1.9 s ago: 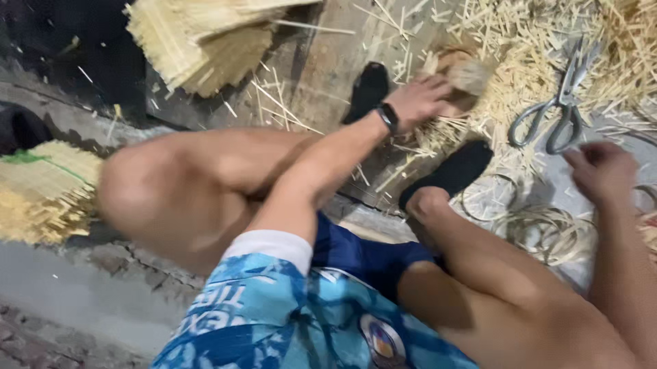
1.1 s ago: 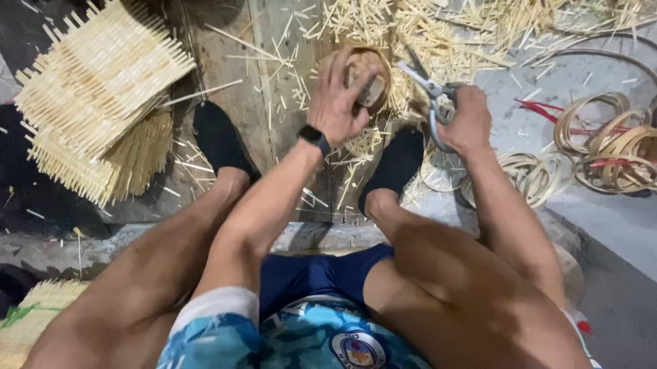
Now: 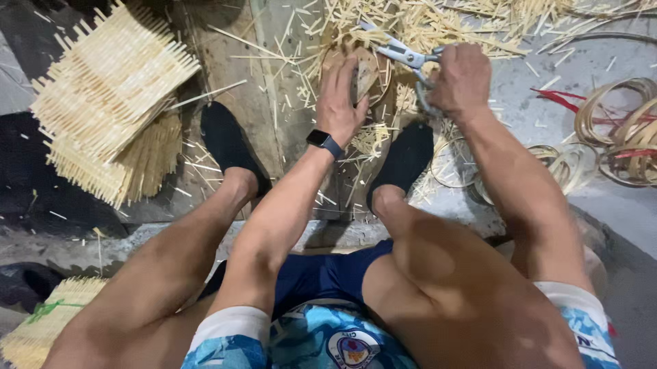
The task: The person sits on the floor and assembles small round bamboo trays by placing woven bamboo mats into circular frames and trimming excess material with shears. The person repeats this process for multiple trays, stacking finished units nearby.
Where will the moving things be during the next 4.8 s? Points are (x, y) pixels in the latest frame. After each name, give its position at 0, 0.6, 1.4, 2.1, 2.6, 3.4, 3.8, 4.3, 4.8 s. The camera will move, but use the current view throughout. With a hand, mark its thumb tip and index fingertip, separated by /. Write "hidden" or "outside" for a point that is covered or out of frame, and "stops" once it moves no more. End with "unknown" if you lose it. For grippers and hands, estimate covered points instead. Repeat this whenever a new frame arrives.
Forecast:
large metal shears: (416, 62) (405, 62) (408, 59) (468, 44) (510, 49) stops
round wooden mold with block handle: (359, 72) (357, 80) (355, 78) (359, 81) (367, 101) (368, 99) (364, 96) (365, 100) (384, 108)
round woven bamboo tray: (359, 74) (357, 80) (354, 78) (358, 80) (369, 96) (368, 98) (364, 96) (363, 99) (376, 101)
left hand: (361, 99)/(350, 58) (339, 100)/(367, 79) (362, 101)/(367, 68) (355, 103)/(356, 57) (364, 66)/(360, 55) (343, 102)/(339, 100) (342, 111)/(346, 110) (345, 112)/(342, 103) (384, 71)/(380, 67)
right hand: (444, 76)/(455, 63) (431, 79)/(451, 59) (428, 80)/(451, 59) (472, 68)/(484, 57) (399, 86)/(400, 84) (398, 102)/(402, 103) (392, 108)/(396, 111) (394, 108)/(396, 109) (387, 99)/(386, 98)

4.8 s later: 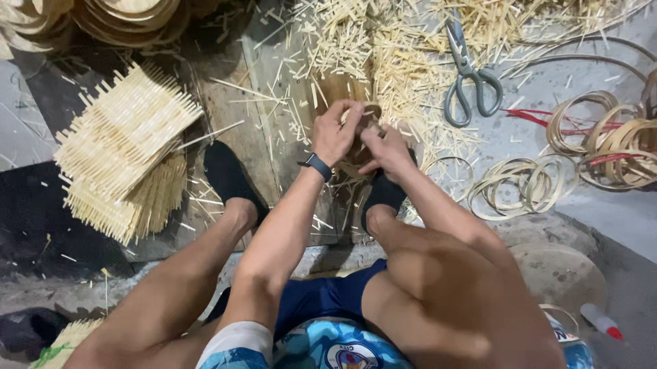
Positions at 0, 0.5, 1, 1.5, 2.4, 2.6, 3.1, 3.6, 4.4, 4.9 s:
round wooden mold with block handle: (361, 138) (409, 128) (378, 122) (344, 122) (339, 118) (339, 118) hidden hidden hidden hidden
round woven bamboo tray: (354, 133) (346, 111) hidden hidden hidden hidden hidden hidden hidden hidden
woven bamboo mat: (128, 128) (128, 128) (128, 128) (130, 127) (210, 101) (211, 100) (299, 120) (326, 116) (363, 112) (363, 112)
thin bamboo ring: hidden hidden hidden hidden hidden hidden hidden hidden (542, 123) (528, 127)
left hand: (356, 107)/(354, 104) (355, 64)/(354, 71) (370, 89)/(367, 100) (195, 114)/(178, 81) (245, 118)/(235, 98) (248, 119)/(240, 108) (313, 159)/(322, 144) (304, 129)/(295, 125) (263, 112)/(246, 103) (273, 104)/(258, 91)
right hand: (363, 130)/(365, 130) (425, 134)/(414, 124) (409, 121)/(387, 112) (371, 131)/(369, 134) (377, 131)/(372, 138) (378, 131)/(372, 138) (372, 116)/(365, 117) (370, 129)/(376, 125) (518, 138)/(518, 135) (493, 149)/(505, 142)

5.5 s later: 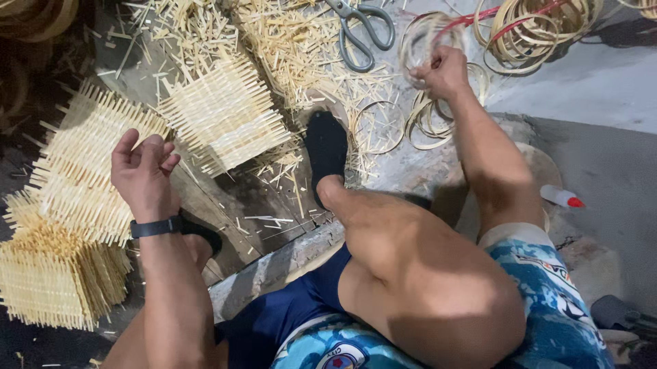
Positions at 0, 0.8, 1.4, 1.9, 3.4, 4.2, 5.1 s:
thin bamboo ring: (431, 46) (536, 37) (313, 148) (249, 190) (225, 113) stops
left hand: (154, 139)/(135, 132) (369, 85)/(375, 83) (252, 101)/(265, 104) (143, 129)/(198, 133) (180, 123)/(177, 123) (199, 123)/(192, 122) (189, 108)/(184, 107)
right hand: (417, 69)/(429, 69) (514, 52)/(501, 44) (284, 114)/(304, 93) (193, 169)/(194, 149) (252, 91)/(255, 86) (256, 90)/(258, 84) (248, 82)/(258, 89)

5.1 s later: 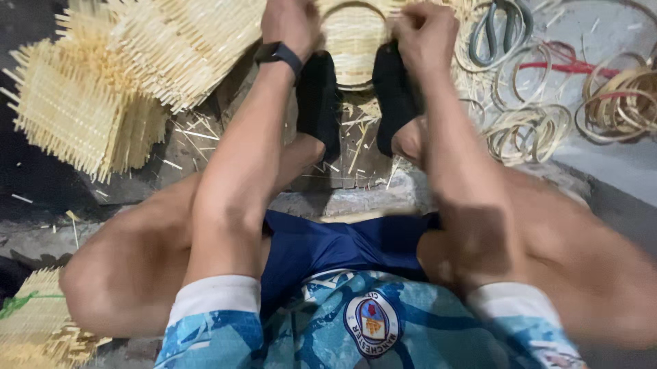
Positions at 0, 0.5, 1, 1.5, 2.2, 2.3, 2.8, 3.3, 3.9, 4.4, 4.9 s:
large metal shears: (495, 25) (495, 25) (495, 25) (495, 25) (495, 25) (523, 2) (517, 4) outside (458, 28) (440, 11) (446, 16)
woven bamboo mat: (352, 43) (369, 44) (366, 38) (362, 38) (392, 53) (387, 57) (389, 15) (392, 8) (390, 6) (379, 10) (375, 13)
thin bamboo ring: (354, 45) (364, 47) (359, 41) (358, 47) (376, 23) (374, 27) (381, 18) (379, 13) (384, 13) (378, 16) (376, 24)
thin bamboo ring: (487, 37) (487, 37) (487, 37) (487, 37) (487, 37) (487, 37) (514, 41) (553, 43) stops
left hand: (321, 16)/(317, 12) outside outside outside/(342, 11) (364, 65)/(371, 57) (360, 66)/(364, 59) (392, 44)/outside (396, 40)/outside (402, 37)/outside (392, 45)/outside (373, 51)/(384, 2)
right hand: (398, 21)/(399, 33) (350, 85)/(350, 99) (423, 34)/(422, 38) (389, 24)/(391, 26) (512, 52)/(527, 45) (492, 56)/(511, 45) (496, 30)/(516, 26) (497, 41)/(530, 14) (442, 53)/(471, 41) (438, 41)/(466, 22) (444, 42)/(467, 35)

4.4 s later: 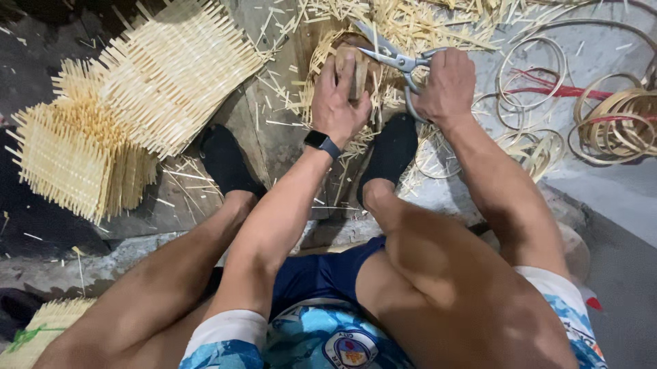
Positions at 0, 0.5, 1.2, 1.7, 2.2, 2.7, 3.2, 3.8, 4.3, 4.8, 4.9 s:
large metal shears: (407, 65) (416, 65) (409, 55) (417, 56) (417, 58) (465, 35) (496, 21) stops
round wooden mold with block handle: (349, 70) (347, 78) (350, 77) (347, 77) (347, 79) (348, 82) (357, 98) (361, 89) (367, 93) (405, 94) (422, 90)
thin bamboo ring: (347, 70) (345, 78) (348, 79) (344, 77) (344, 80) (345, 81) (355, 93) (361, 89) (361, 88) (394, 83) (410, 81)
left hand: (364, 93)/(349, 47) (345, 100)/(350, 59) (366, 105)/(367, 74) (352, 110)/(357, 70) (351, 102)/(341, 57) (347, 100)/(346, 58) (341, 77)/(335, 66) (335, 103)/(343, 101) (342, 103)/(340, 90) (392, 61)/(395, 56) (414, 57)/(416, 54)
right hand: (413, 83)/(439, 66) (421, 81)/(443, 74) (427, 75)/(446, 56) (441, 66)/(452, 53) (436, 66)/(450, 52) (465, 57)/(475, 34) (379, 81)/(381, 78) (383, 102)/(385, 105) (402, 87)/(397, 87) (393, 99)/(398, 94) (408, 93)/(410, 87)

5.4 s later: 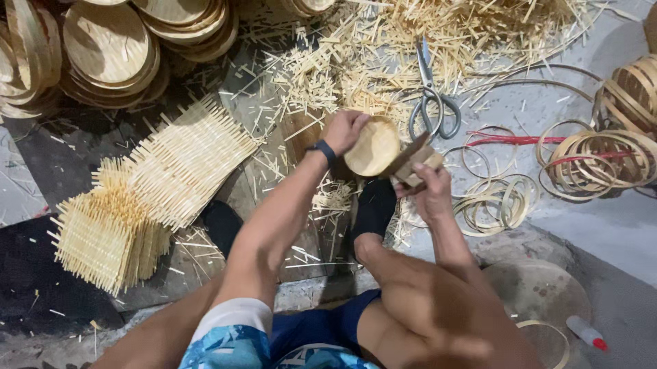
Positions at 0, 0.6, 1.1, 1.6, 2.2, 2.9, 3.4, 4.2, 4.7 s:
round wooden mold with block handle: (415, 161) (361, 157) (300, 175) (293, 178) (293, 178) hidden hidden hidden hidden
woven bamboo mat: (193, 159) (193, 159) (193, 159) (190, 159) (231, 158) (294, 161) stops
thin bamboo ring: (421, 113) (421, 113) (421, 113) (421, 113) (421, 113) (421, 113) (427, 113) (363, 239) (348, 229)
left hand: (368, 113)/(365, 120) (349, 136)/(350, 143) (274, 162)/(260, 144) (197, 165)/(171, 162) (200, 165)/(189, 163) (276, 173)/(256, 157) (240, 158)/(205, 144) (319, 183)/(339, 170) (284, 152)/(313, 181)
right hand: (420, 165)/(411, 158) (386, 157)/(369, 150) (336, 165)/(335, 161) (342, 164)/(340, 167) (344, 153)/(342, 151) (331, 158)/(339, 148) (417, 133)/(418, 132) (335, 211)/(336, 203) (309, 195)/(306, 191)

